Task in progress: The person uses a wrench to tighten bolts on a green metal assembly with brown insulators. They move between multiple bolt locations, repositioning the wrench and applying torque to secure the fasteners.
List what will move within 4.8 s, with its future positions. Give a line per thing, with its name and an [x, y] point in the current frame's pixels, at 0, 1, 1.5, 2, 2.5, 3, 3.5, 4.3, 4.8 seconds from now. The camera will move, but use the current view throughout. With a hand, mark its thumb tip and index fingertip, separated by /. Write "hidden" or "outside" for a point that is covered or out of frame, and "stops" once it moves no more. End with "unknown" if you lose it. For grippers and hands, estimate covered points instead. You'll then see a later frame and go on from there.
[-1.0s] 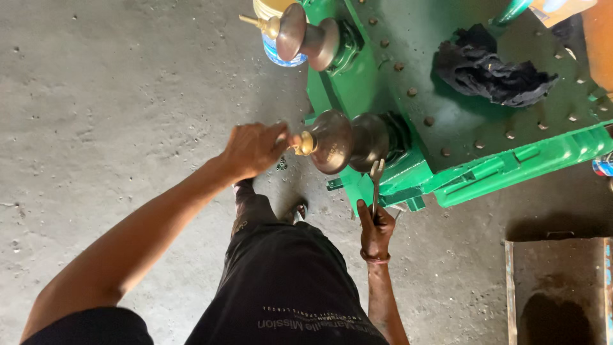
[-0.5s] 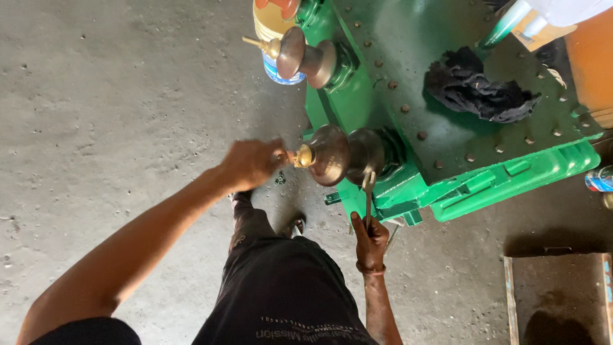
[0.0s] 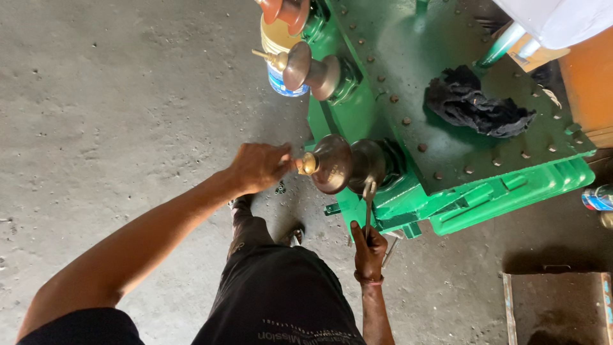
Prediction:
metal open-end wrench: [369, 208] [370, 207] [371, 206] [372, 211] [377, 203] [379, 191] [378, 202] [372, 218] [362, 216]
left hand: [297, 163]/[283, 164] [294, 163]/[282, 161] [290, 180]/[281, 168] [290, 177]/[280, 165] [303, 156]/[294, 155] [307, 158]/[301, 158] [241, 121]/[255, 135] [274, 130]/[276, 140] [294, 161]/[276, 169]
right hand: [354, 224]/[362, 244] [355, 221]/[364, 240] [355, 225]/[361, 242] [356, 228]/[362, 246] [363, 220]/[367, 235] [366, 205]/[367, 216] [364, 223]/[371, 240] [354, 233]/[361, 253] [345, 231]/[355, 254]

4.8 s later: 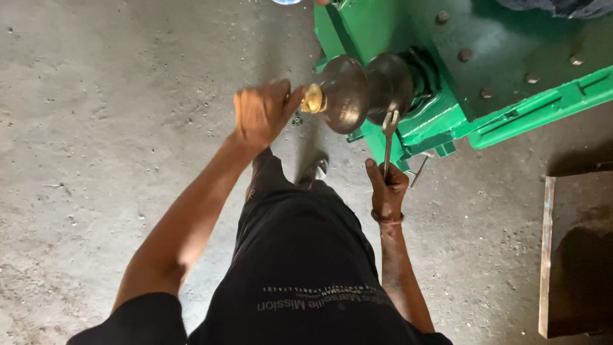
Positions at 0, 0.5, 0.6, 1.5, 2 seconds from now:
left hand: [303, 95]/[284, 107] [298, 101]/[281, 115] [294, 96]/[282, 123] [293, 101]/[279, 127] [294, 106]/[278, 131]

